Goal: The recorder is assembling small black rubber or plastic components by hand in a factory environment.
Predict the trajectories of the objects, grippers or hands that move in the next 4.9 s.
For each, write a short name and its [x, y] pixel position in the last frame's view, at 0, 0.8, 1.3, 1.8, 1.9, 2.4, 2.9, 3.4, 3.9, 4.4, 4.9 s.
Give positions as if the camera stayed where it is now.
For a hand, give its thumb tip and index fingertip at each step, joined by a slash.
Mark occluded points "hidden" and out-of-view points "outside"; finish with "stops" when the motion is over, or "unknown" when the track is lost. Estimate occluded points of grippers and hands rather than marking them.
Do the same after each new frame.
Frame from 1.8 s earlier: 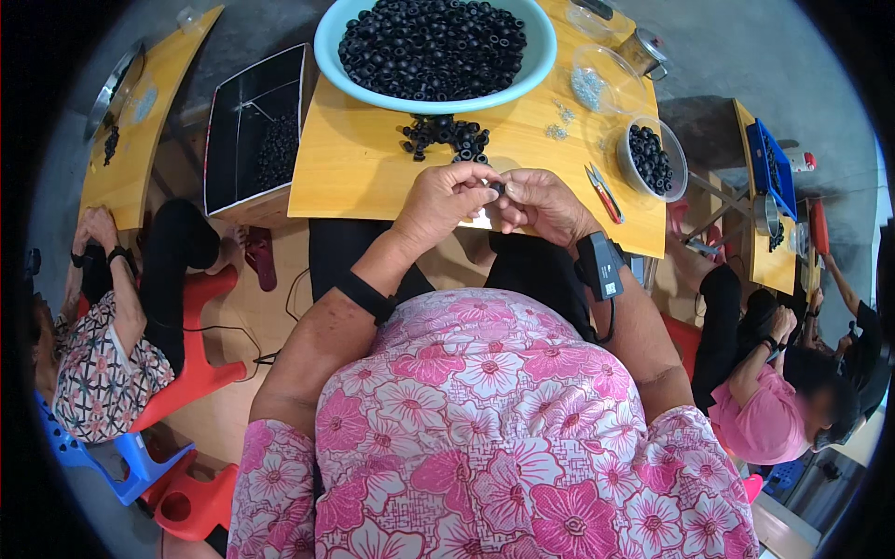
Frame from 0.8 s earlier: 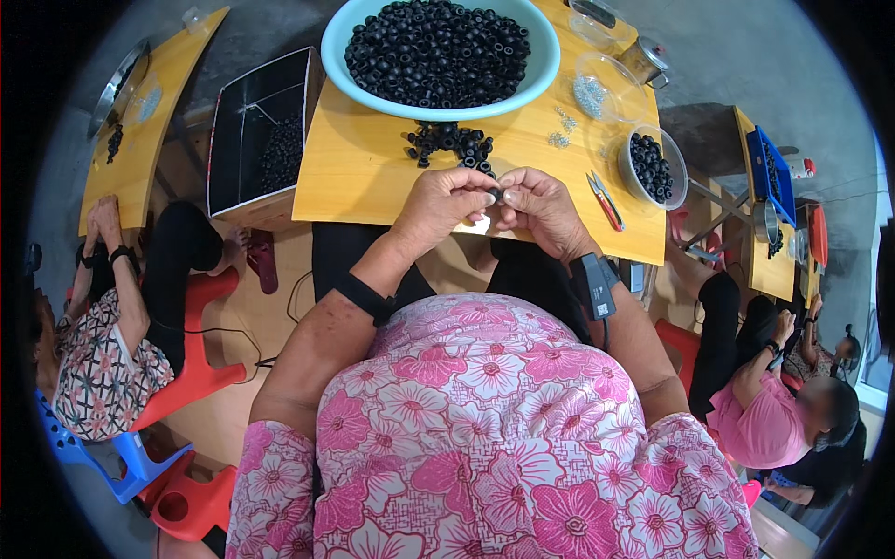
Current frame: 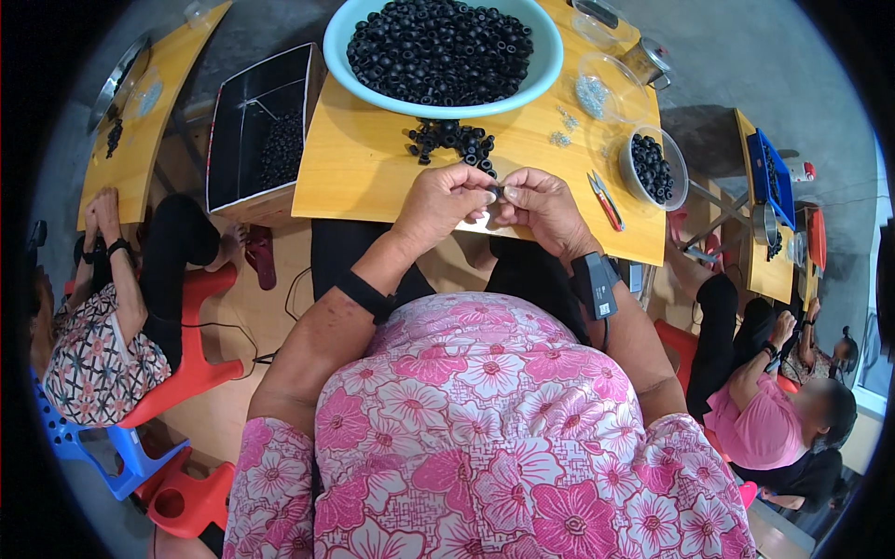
left hand: [489, 196]/[493, 188] [491, 205]/[503, 193] [498, 224]/[507, 191] [499, 215]/[507, 188] [498, 216]/[505, 191] [501, 213]/[506, 192] [499, 211]/[504, 190] [496, 204]/[503, 183] stops
right hand: [508, 187]/[502, 187] [507, 202]/[493, 201] [500, 215]/[494, 204] [501, 211]/[495, 197] [502, 213]/[495, 199] [501, 211]/[493, 196] [502, 209]/[493, 196] [509, 192]/[497, 196] [511, 186]/[498, 202] [509, 189]/[496, 202] [508, 186]/[503, 187]

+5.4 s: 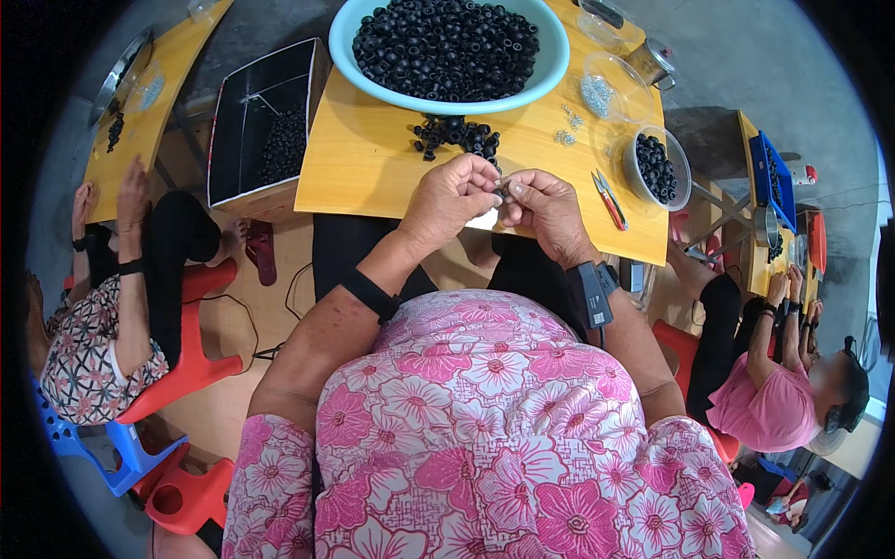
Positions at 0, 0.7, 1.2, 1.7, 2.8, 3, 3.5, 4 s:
left hand: [492, 199]/[495, 180] [489, 202]/[496, 182] [492, 200]/[497, 181] [492, 200]/[496, 178] [491, 202]/[495, 186] [492, 202]/[498, 188] [492, 206]/[500, 184] [501, 219]/[508, 181]
right hand: [513, 184]/[506, 187] [506, 189]/[498, 190] [505, 194]/[499, 192] [510, 188]/[501, 192] [509, 190]/[496, 202] [508, 191]/[495, 203] [503, 200]/[495, 201] [503, 212]/[506, 189]

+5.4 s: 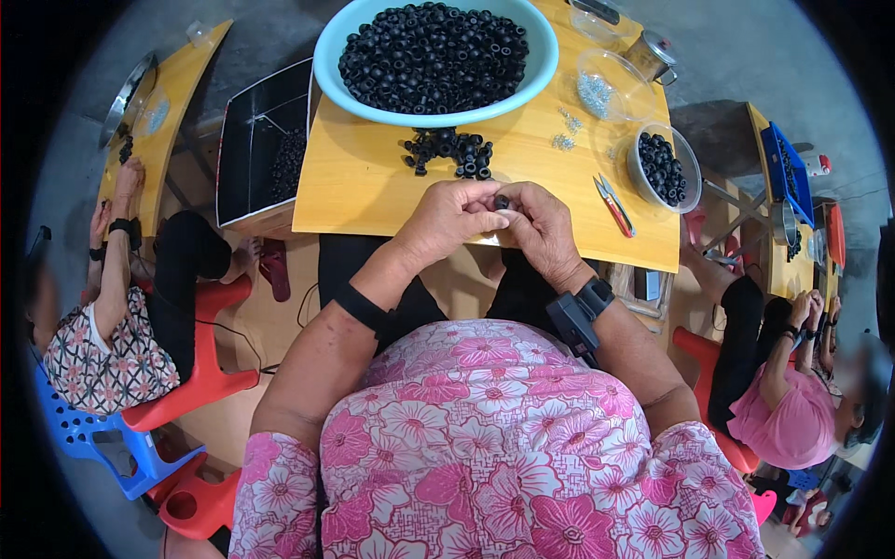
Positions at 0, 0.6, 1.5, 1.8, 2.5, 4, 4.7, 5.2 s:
small black plastic cap: [501, 203] [502, 199] [503, 203] [502, 203] [504, 199] [500, 205] [492, 272] [490, 284]
left hand: [506, 222]/[508, 201] [499, 217]/[506, 191] [497, 211]/[499, 201] [496, 209]/[501, 199] [498, 201]/[506, 193] [494, 219]/[501, 195] [487, 282]/[490, 267] [486, 293]/[487, 280]
right hand: [506, 216]/[501, 199] [507, 205]/[501, 202] [512, 200]/[508, 213] [511, 200]/[503, 210] [513, 198]/[503, 206] [509, 206]/[499, 211] [501, 260]/[496, 265] [505, 267]/[493, 270]

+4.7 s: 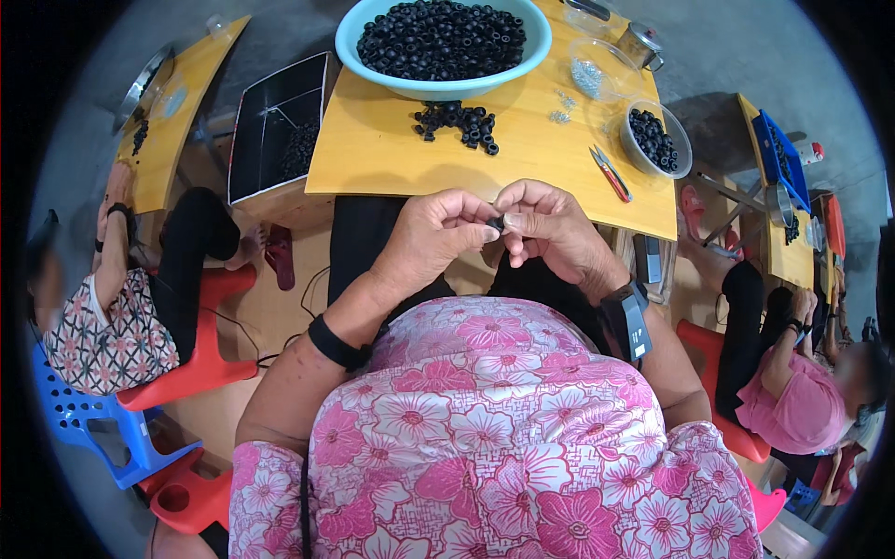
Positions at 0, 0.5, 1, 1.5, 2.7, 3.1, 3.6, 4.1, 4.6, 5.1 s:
small black plastic cap: [496, 224] [495, 235] [498, 232] [499, 223] [496, 229] [497, 227] [507, 207] [509, 191] stops
left hand: [491, 233]/[494, 220] [491, 243]/[492, 232] [493, 240]/[493, 229] [494, 232]/[496, 223] [489, 239]/[490, 224] [493, 234]/[498, 219] [501, 221]/[509, 192] [511, 206]/[516, 181] [519, 210]/[519, 176] [507, 200]/[514, 177]
right hand: [504, 209]/[500, 217] [508, 216]/[497, 222] [510, 218]/[501, 219] [507, 220]/[501, 215] [510, 223]/[492, 231] [508, 226]/[490, 228] [510, 215]/[503, 214] [510, 207]/[507, 187] [514, 205]/[509, 180] [521, 186]/[510, 193]

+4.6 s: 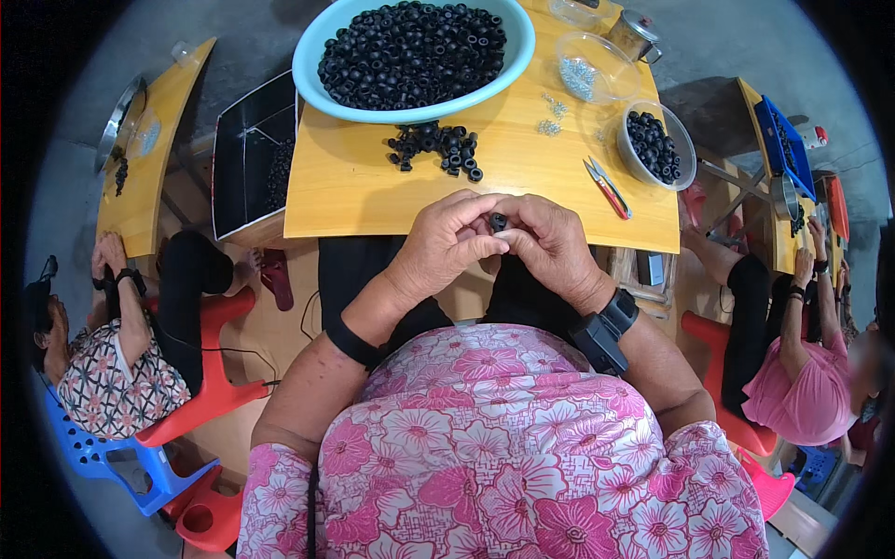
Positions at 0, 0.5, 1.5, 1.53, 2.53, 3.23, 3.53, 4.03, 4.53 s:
small black plastic cap: [498, 221] [500, 220] [500, 240] [500, 240] [495, 231] [503, 224] [596, 168] hidden hidden
left hand: [508, 245]/[507, 204] [494, 232]/[501, 206] [490, 247]/[499, 232] [491, 247]/[500, 232] [504, 251]/[506, 210] [503, 245]/[507, 206] [484, 247]/[504, 220] [473, 231]/[489, 212] [480, 234]/[487, 232]
right hand: [502, 238]/[495, 210] [509, 218]/[498, 224] [510, 237]/[500, 247] [510, 237]/[499, 246] [500, 243]/[495, 229] [508, 241]/[504, 224] [591, 181]/[593, 169] [646, 155]/[654, 146] [505, 180]/[502, 159]

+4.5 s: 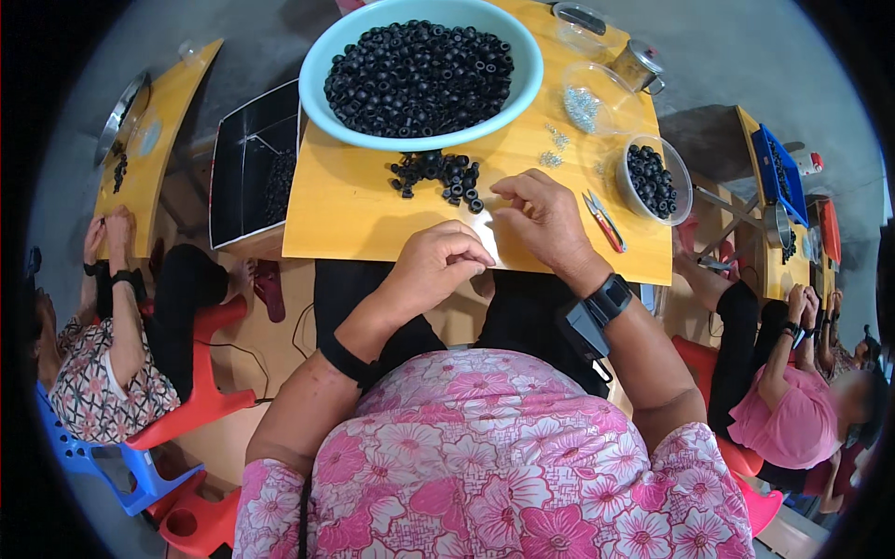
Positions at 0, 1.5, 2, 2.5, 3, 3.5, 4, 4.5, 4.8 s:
small black plastic cap: [475, 205] [483, 248] stops
right hand: [505, 212]/[503, 191] [553, 183]/[555, 178] [554, 179]/[553, 175] [537, 175]/[542, 173] [544, 181]/[547, 174] [544, 184]/[543, 179] [547, 185]/[543, 182] [547, 183]/[542, 181] [539, 191]/[541, 189]

